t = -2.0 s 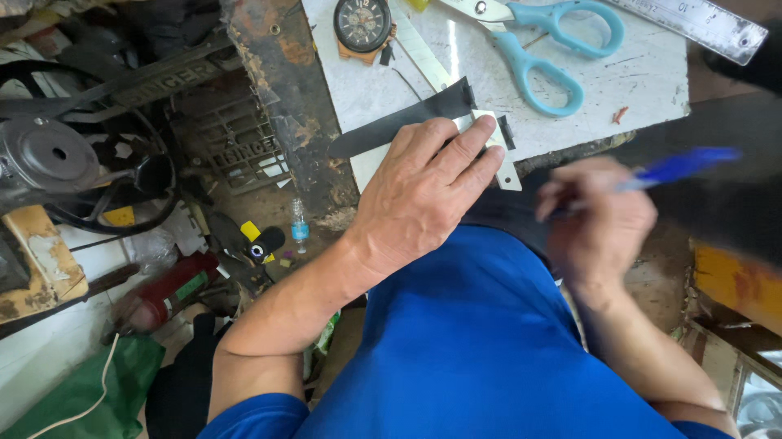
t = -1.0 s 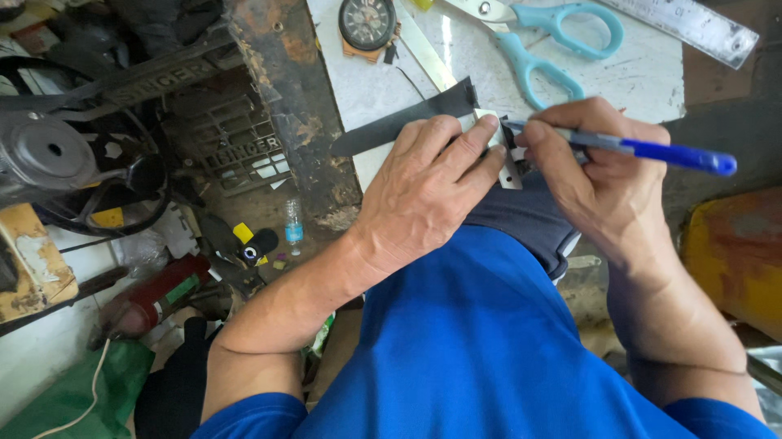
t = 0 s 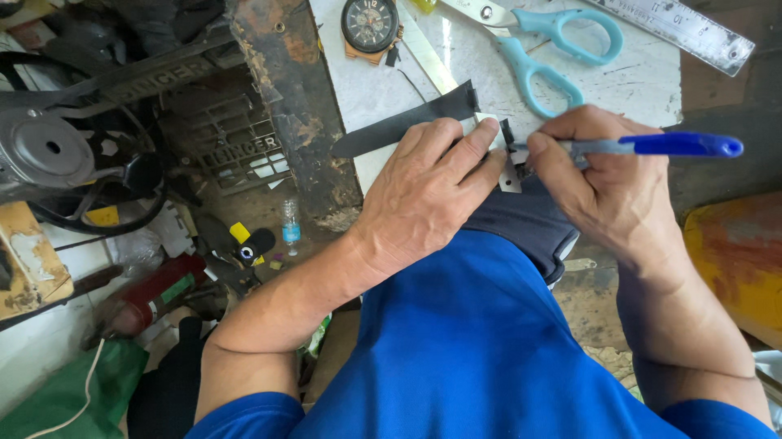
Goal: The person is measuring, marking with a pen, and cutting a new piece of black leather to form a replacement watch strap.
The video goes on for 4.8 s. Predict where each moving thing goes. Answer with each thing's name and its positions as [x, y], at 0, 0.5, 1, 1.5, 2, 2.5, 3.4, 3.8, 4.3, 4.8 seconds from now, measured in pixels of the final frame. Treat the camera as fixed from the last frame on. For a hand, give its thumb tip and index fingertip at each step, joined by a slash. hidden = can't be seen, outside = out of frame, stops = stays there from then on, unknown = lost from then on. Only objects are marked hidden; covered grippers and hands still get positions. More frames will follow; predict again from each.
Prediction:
blue ballpoint pen: [624, 146] [622, 140] [614, 138] [644, 124] [535, 166] [523, 34] [570, 124] [609, 114] [468, 44] [471, 38]
short flat metal plate: [501, 150] [500, 151] [502, 151] [497, 154] [484, 132] [477, 106] [463, 53] [463, 53] [463, 53] hidden
short black strap with buckle: [505, 137] [504, 137] [506, 136] [503, 139] [463, 157] [462, 156] [506, 156] [480, 159] [458, 158] [455, 157]
left hand: [487, 160]/[498, 151] [488, 161]/[497, 150] [488, 160]/[496, 153] [486, 165]/[494, 155] [454, 169]/[455, 130] [438, 172]/[450, 168] [490, 176]/[479, 110] [465, 158]/[488, 142] [393, 172]/[394, 169] [434, 174]/[426, 183]
right hand: [531, 138]/[544, 144] [531, 129]/[542, 135] [529, 124]/[538, 132] [561, 148]/[556, 168] [499, 169]/[535, 169] [503, 47]/[560, 84] [508, 179]/[503, 171] [554, 114]/[557, 114] [480, 62]/[496, 54] [485, 53]/[517, 69]

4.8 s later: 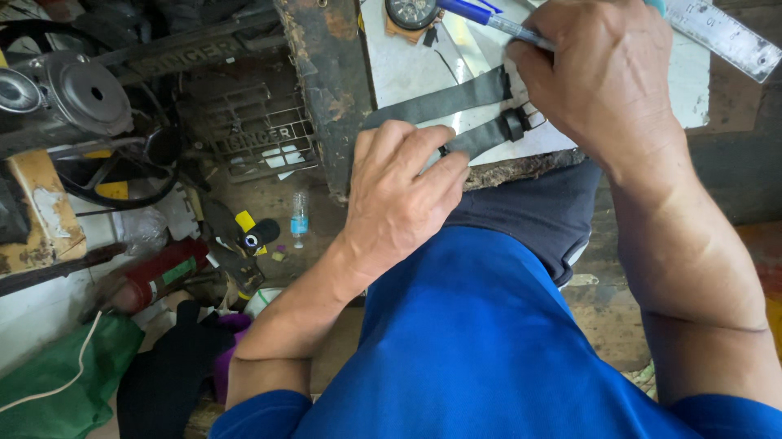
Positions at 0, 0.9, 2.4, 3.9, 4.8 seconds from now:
blue ballpoint pen: [510, 27] [497, 26] [575, 163] [673, 166] [564, 201]
short flat metal plate: hidden hidden [501, 145] [495, 134] [475, 119]
short black strap with buckle: [491, 134] [495, 132] [510, 119] [502, 118] [491, 118]
left hand: [466, 154]/[458, 161] [468, 154]/[457, 161] [483, 152]/[495, 147] [479, 155]/[493, 144] [477, 148]/[482, 139]
right hand: [522, 43]/[552, 60] [527, 42]/[528, 31] [514, 166]/[542, 164] [609, 160]/[563, 172] [516, 146]/[520, 152]

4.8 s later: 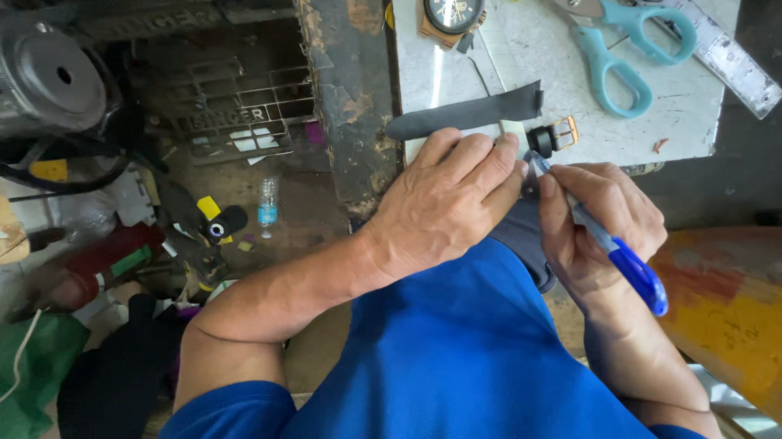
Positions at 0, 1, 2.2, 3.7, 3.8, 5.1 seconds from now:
blue ballpoint pen: [596, 232] [597, 220] [593, 218] [577, 204] [574, 198] [766, 205]
short flat metal plate: [518, 143] [514, 156] [519, 150] [529, 154] [534, 157] [561, 60]
short black strap with buckle: [534, 143] [526, 136] [530, 135] [539, 144] [544, 145] [593, 150]
left hand: [515, 172]/[516, 161] [507, 164]/[505, 165] [514, 166]/[507, 166] [527, 174]/[519, 168] [518, 180]/[523, 168] [587, 170]/[579, 136]
right hand: [549, 171]/[552, 176] [547, 164]/[552, 168] [551, 160]/[551, 167] [530, 185]/[557, 176] [529, 185]/[553, 178] [678, 189]/[655, 167]

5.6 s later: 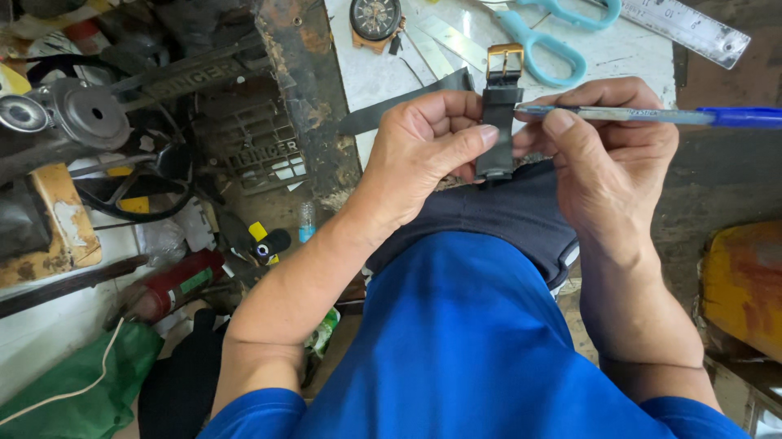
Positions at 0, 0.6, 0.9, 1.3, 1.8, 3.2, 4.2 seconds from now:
blue ballpoint pen: [657, 116] [658, 111] [655, 105] [648, 105] [645, 106] [649, 142] [650, 113]
short black strap with buckle: [500, 116] [499, 114] [496, 111] [492, 109] [493, 108] [488, 105] [482, 140]
left hand: [495, 136]/[496, 111] [495, 121]/[489, 120] [495, 114]/[485, 120] [491, 111]/[476, 121] [490, 111]/[474, 123] [486, 111]/[473, 117] [479, 115]/[467, 125]
right hand: [553, 115]/[566, 105] [543, 107]/[556, 103] [537, 102]/[554, 98] [532, 103]/[550, 96] [528, 100]/[542, 96] [523, 147]/[529, 140] [535, 110]/[553, 105]

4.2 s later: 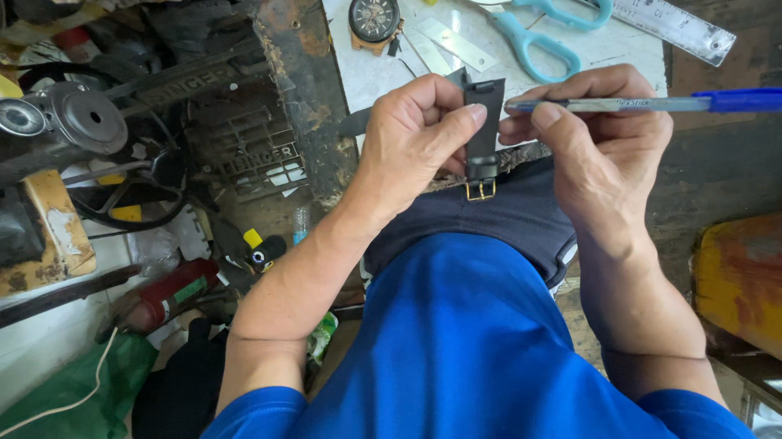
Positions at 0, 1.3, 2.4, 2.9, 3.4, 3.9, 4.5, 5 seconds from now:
blue ballpoint pen: [651, 104] [648, 92] [642, 95] [626, 104] [623, 112] [628, 110] [658, 75] [653, 61]
short black strap with buckle: [484, 137] [479, 128] [479, 124] [466, 120] [414, 52] [404, 43] stops
long black tapered strap: [363, 121] [363, 121] [363, 121] [363, 121] [363, 121] [450, 92] [492, 135] [486, 129]
left hand: [482, 110]/[469, 121] [483, 108]/[487, 103] [479, 102]/[478, 111] [470, 101]/[471, 105] [406, 51]/[417, 47] [441, 104]/[422, 100] [499, 114]/[500, 98] [494, 115]/[497, 95]
right hand: [538, 104]/[554, 99] [526, 97]/[545, 93] [520, 101]/[533, 98] [507, 118]/[512, 111] [517, 124]/[525, 121] [523, 122]/[530, 121] [547, 75]/[567, 69] [541, 66]/[559, 62]

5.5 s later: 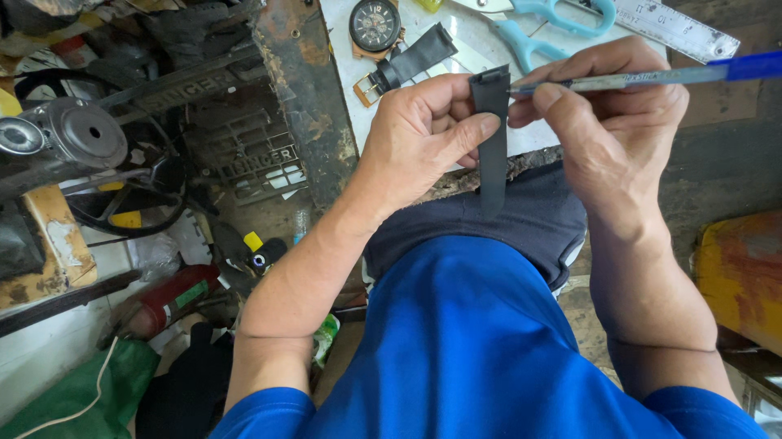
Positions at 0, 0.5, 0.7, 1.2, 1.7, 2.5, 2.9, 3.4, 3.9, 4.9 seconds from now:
blue ballpoint pen: [657, 77] [658, 77] [664, 65] [660, 74] [654, 75] [644, 87] [639, 56] [638, 70] [634, 38] [627, 62]
long black tapered strap: [492, 143] [489, 144] [492, 146] [490, 144] [491, 128] [477, 113] [473, 117] [469, 94] [473, 76] [461, 61]
left hand: [498, 123]/[501, 98] [496, 121]/[500, 103] [497, 123]/[500, 105] [496, 119]/[497, 108] [492, 102]/[496, 94] [475, 85]/[476, 87] [477, 102]/[490, 64] [472, 74]/[480, 40] [477, 121]/[487, 47] [473, 103]/[483, 55]
right hand: [541, 82]/[563, 79] [539, 81]/[558, 74] [541, 74]/[557, 69] [538, 82]/[553, 76] [531, 92]/[544, 83] [519, 112]/[518, 104] [514, 82]/[519, 77] [517, 96]/[519, 89] [516, 70]/[520, 63] [497, 98]/[507, 90]

